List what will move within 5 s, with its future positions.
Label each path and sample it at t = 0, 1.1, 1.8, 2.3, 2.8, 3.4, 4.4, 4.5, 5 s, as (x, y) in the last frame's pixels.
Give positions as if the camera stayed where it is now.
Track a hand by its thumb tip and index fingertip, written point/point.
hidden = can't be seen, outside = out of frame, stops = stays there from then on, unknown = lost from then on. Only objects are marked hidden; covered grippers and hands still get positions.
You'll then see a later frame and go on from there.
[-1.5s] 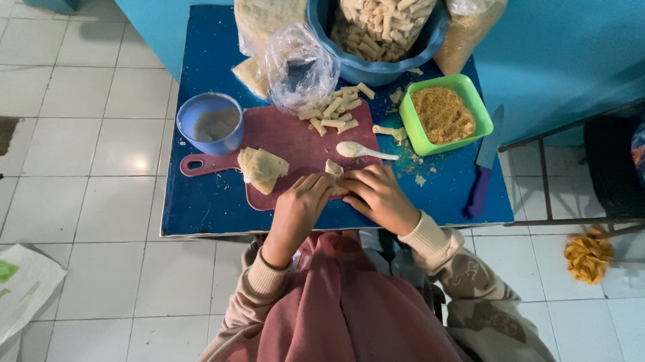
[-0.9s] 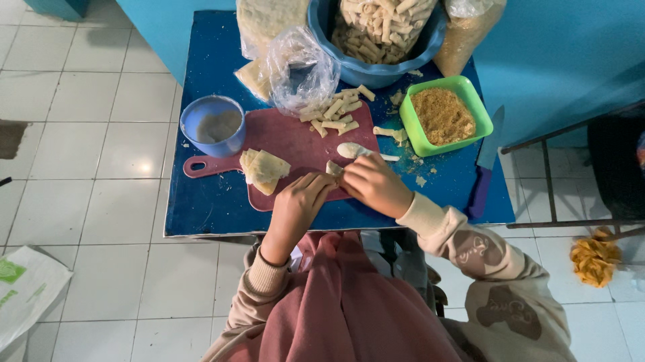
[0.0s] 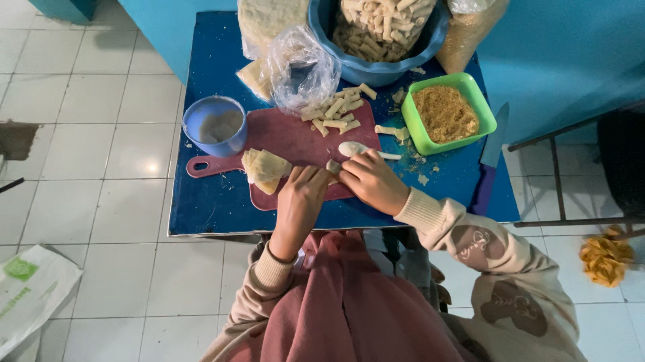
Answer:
white plastic spoon: (358, 149) (358, 149) (358, 149) (358, 149) (359, 150) (360, 150) (338, 161) (339, 161) (357, 143)
thin pastry wrapper: (333, 171) (334, 166) (329, 159) (325, 161) (329, 158) hidden hidden hidden hidden
thin pastry wrapper: hidden hidden hidden hidden (273, 165) (275, 161) (336, 178) stops
left hand: (329, 180)/(331, 176) (329, 178)/(326, 152) (321, 168)/(319, 160) (281, 167)/(280, 158) (279, 179)/(268, 161) (274, 156)/(269, 156) (322, 182)/(323, 175) stops
right hand: (343, 181)/(340, 173) (342, 177)/(339, 164) (340, 167)/(336, 156) (329, 164)/(328, 158) (335, 163)/(335, 158) (371, 153)/(374, 143) (356, 171)/(344, 165) (355, 170)/(345, 165) (376, 157)/(368, 146)

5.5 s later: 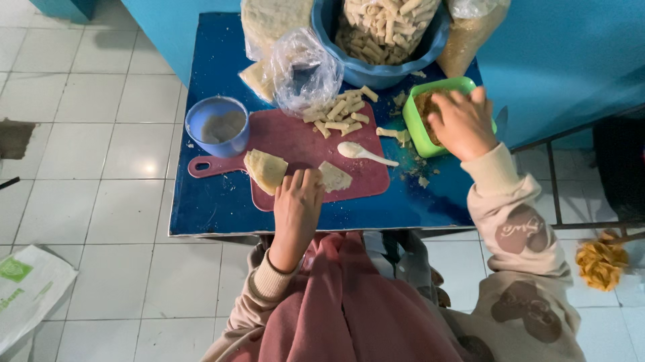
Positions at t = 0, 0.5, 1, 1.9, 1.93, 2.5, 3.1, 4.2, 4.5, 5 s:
left hand: (322, 187)/(318, 177) (318, 183)/(309, 179) (327, 192)/(313, 172) (330, 192)/(313, 171) (330, 191)/(312, 170) (327, 187)/(317, 170) (330, 187)/(322, 180) (331, 180)/(325, 175) (328, 175)/(325, 173) (324, 183)/(326, 167)
right hand: (433, 113)/(433, 105) (428, 123)/(430, 120) (361, 154)/(367, 157) (331, 185)/(327, 178) (331, 185)/(328, 179) (352, 181)/(357, 169) (342, 179)/(343, 170) (339, 179)/(337, 172) (336, 176)/(339, 167) (339, 183)/(337, 173)

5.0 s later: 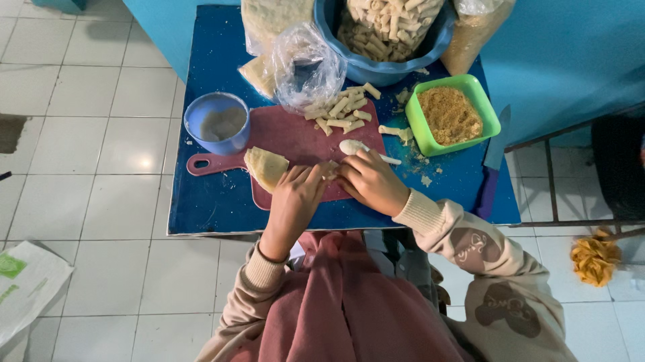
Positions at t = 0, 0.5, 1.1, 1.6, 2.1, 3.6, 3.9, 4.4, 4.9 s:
thin pastry wrapper: (331, 171) (334, 172) (330, 169) (329, 162) (322, 160) hidden hidden hidden hidden
thin pastry wrapper: hidden hidden hidden hidden (277, 167) (317, 176) (320, 167) (332, 172) (338, 172)
thin pastry wrapper: hidden hidden hidden hidden hidden hidden (293, 171) (269, 153) (269, 159)
left hand: (325, 181)/(327, 165) (327, 179)/(328, 174) (325, 176)/(322, 159) (322, 173)/(321, 161) (267, 166)/(269, 149) (311, 168)/(305, 159) (300, 170)/(297, 163) (279, 161)/(262, 149) (321, 177)/(316, 173)
right hand: (340, 181)/(338, 170) (341, 178)/(339, 167) (341, 178)/(337, 167) (342, 169)/(338, 158) (331, 163)/(327, 154) (322, 166)/(320, 168) (333, 155)/(328, 159) (348, 158)/(347, 151) (368, 153)/(366, 138)

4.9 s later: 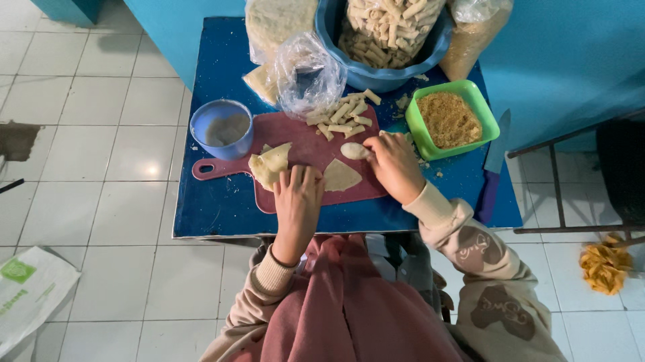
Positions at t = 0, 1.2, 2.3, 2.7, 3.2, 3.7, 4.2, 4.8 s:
white plastic spoon: (359, 152) (341, 159) (357, 145) stops
left hand: (323, 181)/(318, 178) (324, 183)/(324, 170) (320, 180)/(321, 165) (324, 183)/(321, 166) (320, 183)/(314, 165) (324, 188)/(312, 166) (331, 186)/(311, 159) (330, 182)/(322, 159)
right hand: (370, 158)/(367, 143) (360, 169)/(351, 164) (406, 139)/(405, 137) (429, 127)/(434, 124) (436, 124)/(441, 127) (342, 170)/(344, 167) (342, 183)/(342, 175) (350, 176)/(358, 170)

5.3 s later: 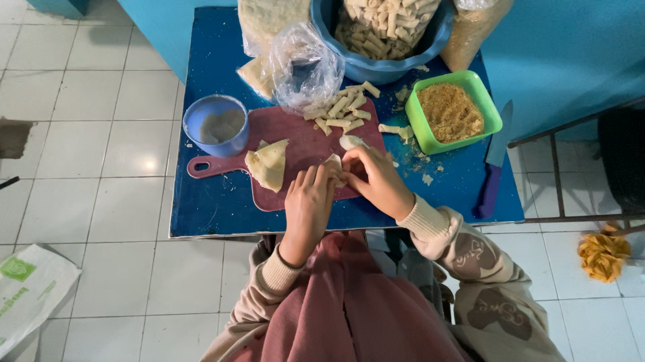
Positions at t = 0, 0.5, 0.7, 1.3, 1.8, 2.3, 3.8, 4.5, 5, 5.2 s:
white plastic spoon: (356, 143) (356, 143) (356, 143) (356, 143) (356, 143) (356, 143) (357, 145) (356, 140) (348, 155) (350, 149)
thin pastry wrapper: (269, 162) (269, 162) (269, 162) (269, 162) (269, 162) (269, 162) (334, 167) (340, 176) stops
left hand: (333, 179)/(329, 171) (329, 192)/(325, 178) (327, 187)/(327, 179) (330, 169)/(326, 164) (329, 176)/(325, 165) (326, 167)/(328, 160) (337, 177)/(326, 167) (329, 172)/(320, 157) (321, 172)/(320, 170) (321, 172)/(320, 169)
right hand: (342, 176)/(347, 163) (349, 191)/(338, 175) (343, 192)/(338, 179) (341, 169)/(342, 158) (343, 176)/(339, 164) (347, 169)/(342, 159) (370, 154)/(369, 139) (371, 153)/(364, 141) (357, 172)/(347, 162) (362, 164)/(352, 153)

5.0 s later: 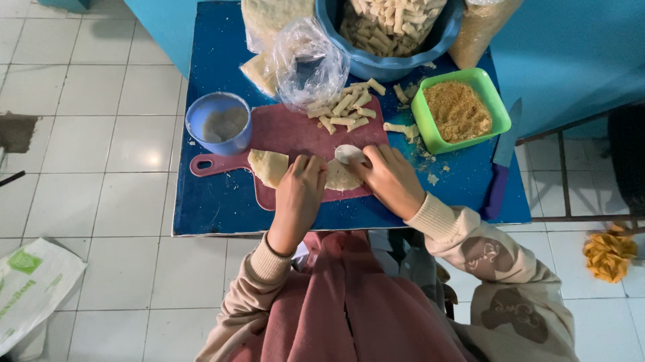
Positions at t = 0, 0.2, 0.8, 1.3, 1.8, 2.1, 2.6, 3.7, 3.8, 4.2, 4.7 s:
white plastic spoon: (352, 155) (353, 148) (359, 135) (361, 145) stops
thin pastry wrapper: (342, 177) (341, 176) (343, 175) (342, 177) (344, 178) (341, 177) (328, 177) (340, 179) (341, 178) (340, 178) (337, 174)
left hand: (324, 170)/(323, 169) (325, 171)/(323, 168) (325, 171)/(324, 167) (329, 177)/(322, 172) (328, 177)/(324, 175) (327, 180)/(318, 172) (332, 190)/(316, 169) (326, 180)/(319, 166) (331, 179)/(324, 169) (336, 186)/(332, 176) (337, 187)/(330, 174)
right hand: (360, 170)/(351, 161) (365, 162)/(356, 151) (373, 153)/(368, 142) (408, 140)/(410, 141) (448, 125)/(449, 128) (442, 118)/(444, 127) (336, 183)/(334, 175) (358, 176)/(366, 169) (357, 176)/(364, 171) (350, 178)/(358, 169) (353, 192)/(340, 182)

